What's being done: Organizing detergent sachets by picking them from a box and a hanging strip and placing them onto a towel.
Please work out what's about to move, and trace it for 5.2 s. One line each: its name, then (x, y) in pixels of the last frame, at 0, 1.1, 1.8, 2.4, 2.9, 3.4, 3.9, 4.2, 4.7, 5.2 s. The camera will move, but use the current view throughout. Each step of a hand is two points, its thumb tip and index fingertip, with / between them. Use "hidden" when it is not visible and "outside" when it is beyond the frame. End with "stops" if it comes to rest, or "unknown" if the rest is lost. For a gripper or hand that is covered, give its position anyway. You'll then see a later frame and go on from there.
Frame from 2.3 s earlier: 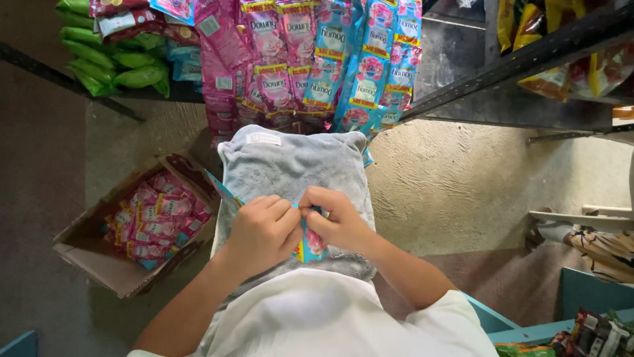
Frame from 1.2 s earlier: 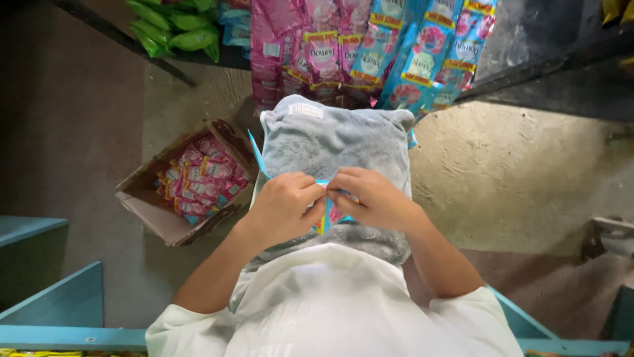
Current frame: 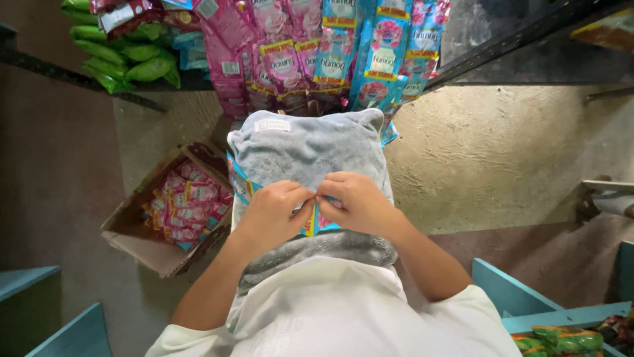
blue Downy sachet strip: (250, 188) (243, 190) (240, 168) (93, 167) (378, 215) (373, 207) (365, 237) (357, 253) (355, 256) (336, 252)
blue Downy sachet: (328, 217) (326, 211) (310, 212) stops
left hand: (311, 201)/(308, 205) (303, 197)/(309, 194) (222, 169)/(224, 165) (47, 229)/(45, 208) (356, 274)/(367, 253) (366, 263)/(376, 255) (345, 241)/(355, 235) (337, 232)/(348, 222) (349, 234)/(358, 206) (331, 234)/(327, 226)
right hand: (316, 199)/(328, 205) (314, 191)/(319, 199) (332, 179)/(326, 157) (331, 186)/(329, 160) (442, 212)/(411, 186) (437, 203)/(425, 192) (367, 224)/(363, 219) (352, 231)/(349, 233) (346, 234)/(348, 233) (334, 230)/(334, 231)

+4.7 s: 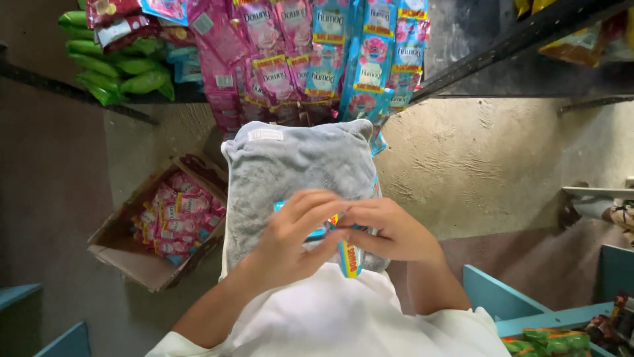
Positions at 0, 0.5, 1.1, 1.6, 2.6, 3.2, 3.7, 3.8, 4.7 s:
blue Downy sachet strip: (349, 253) (330, 252) (319, 241) (320, 234) (324, 234) (314, 209) (248, 192) (284, 201) (301, 226)
left hand: (342, 231)/(350, 204) (325, 236)/(321, 227) (306, 228)/(307, 218) (309, 218)/(312, 213) (311, 222)/(309, 216) (281, 202)/(288, 200) (315, 252)/(314, 225) (322, 261)/(307, 253) (318, 220)/(316, 209)
right hand: (339, 233)/(341, 233) (328, 230)/(328, 231) (321, 220)/(318, 223) (320, 209)/(321, 213) (317, 219)/(319, 218) (335, 211)/(332, 195) (331, 218)/(323, 205) (327, 212)/(321, 200) (331, 213)/(326, 215)

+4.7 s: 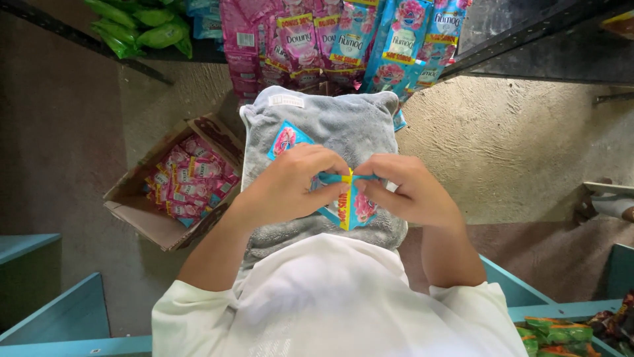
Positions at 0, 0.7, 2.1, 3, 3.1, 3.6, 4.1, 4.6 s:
blue Downy sachet strip: (327, 193) (337, 189) (286, 159) (298, 125) (300, 120) (299, 119) (300, 124) (299, 129)
blue Downy sachet: (366, 203) (366, 206) (358, 213) (369, 156) (370, 151) (373, 148) (366, 165) (359, 171)
left hand: (345, 189)/(344, 178) (345, 189)/(337, 196) (343, 190)/(329, 203) (348, 143)/(348, 141) (352, 140)/(353, 138) (357, 141)/(359, 137) (353, 158)/(353, 154) (346, 166)/(344, 166)
right hand: (359, 183)/(354, 185) (359, 186)/(366, 191) (353, 186)/(352, 199) (360, 136)/(359, 142) (361, 132)/(361, 138) (364, 130)/(360, 131) (360, 149)/(360, 151) (353, 158)/(354, 160)

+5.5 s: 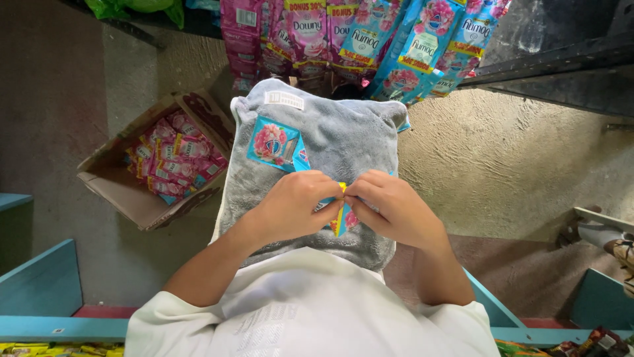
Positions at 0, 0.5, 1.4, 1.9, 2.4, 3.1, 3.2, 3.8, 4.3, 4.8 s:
blue Downy sachet strip: (292, 155) (294, 155) (293, 157) (290, 159) (289, 161) (283, 160) (281, 158) (288, 155) (284, 161) (279, 168)
blue Downy sachet: (353, 215) (354, 217) (359, 221) (361, 225) (357, 231) (362, 214) (361, 213) (351, 217) (350, 223) (351, 230)
left hand: (342, 201)/(335, 206) (342, 202)/(337, 207) (344, 210)/(340, 209) (350, 206)/(336, 212) (349, 206)/(333, 217) (338, 192)/(345, 193) (340, 194)/(342, 196) (339, 203)/(335, 203) (335, 206)/(334, 207) (346, 211)/(335, 216)
right hand: (350, 200)/(351, 203) (350, 203)/(354, 206) (356, 209)/(358, 208) (362, 207)/(361, 211) (356, 208)/(354, 215) (355, 189)/(350, 192) (354, 191)/(350, 193) (355, 201)/(363, 204) (359, 209)/(356, 205) (355, 207)/(356, 218)

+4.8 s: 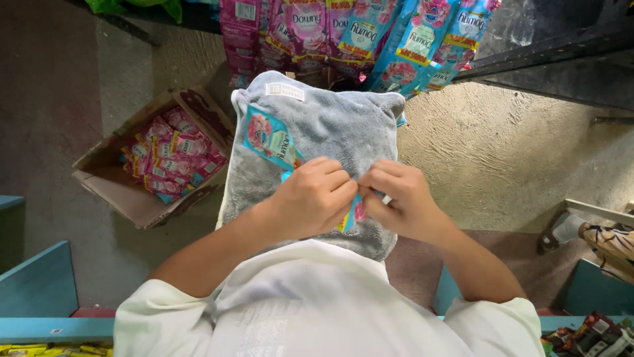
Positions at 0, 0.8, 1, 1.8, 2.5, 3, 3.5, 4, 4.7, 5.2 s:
blue Downy sachet strip: (285, 152) (284, 150) (286, 155) (297, 164) (302, 169) (294, 171) (293, 170) (294, 168) (292, 169) (281, 168)
blue Downy sachet: (358, 211) (359, 204) (359, 209) (375, 183) (379, 169) (381, 172) (381, 177) (384, 181) (434, 185) (424, 197)
left hand: (352, 193)/(341, 198) (348, 180)/(347, 189) (350, 183)/(348, 193) (354, 165)/(362, 165) (311, 154)/(302, 138) (360, 182)/(360, 144) (357, 184)/(359, 145) (358, 184)/(358, 146) (353, 184)/(356, 146) (286, 196)/(280, 150)
right hand: (361, 189)/(362, 200) (358, 186)/(358, 188) (359, 186)/(360, 191) (368, 178)/(368, 159) (378, 154)/(381, 149) (395, 142)/(394, 157) (404, 151)/(402, 167) (408, 154)/(407, 172) (469, 169)/(465, 188) (446, 171)/(439, 180)

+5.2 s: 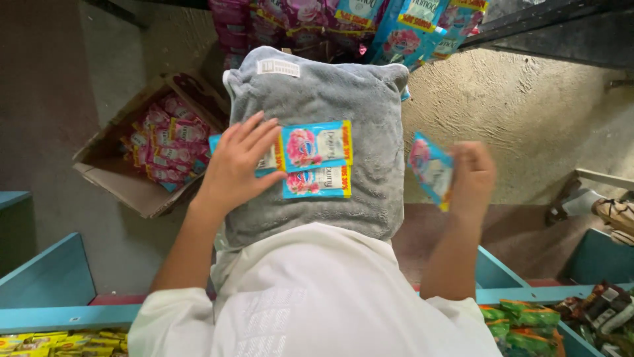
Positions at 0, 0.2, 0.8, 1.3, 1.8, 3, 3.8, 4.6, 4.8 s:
blue Downy sachet strip: (281, 149) (274, 138) (311, 146) (360, 140) (363, 177) (372, 186) (377, 133) stops
blue Downy sachet: (433, 172) (381, 191) (333, 187) stops
left hand: (288, 177)/(280, 130) (277, 166)/(250, 122) (307, 137)/(302, 128) (343, 166)/(333, 175) (354, 169)/(362, 151) (367, 186)/(357, 169) (367, 122)/(361, 121) (378, 141)/(383, 111) (372, 136)/(381, 108)
right hand: (455, 143)/(448, 153) (411, 155)/(403, 168) (373, 153)/(372, 144) (378, 142)/(377, 124) (374, 166)/(370, 158) (383, 181)/(379, 161) (382, 112)/(393, 115) (411, 119)/(403, 127) (411, 123)/(405, 130)

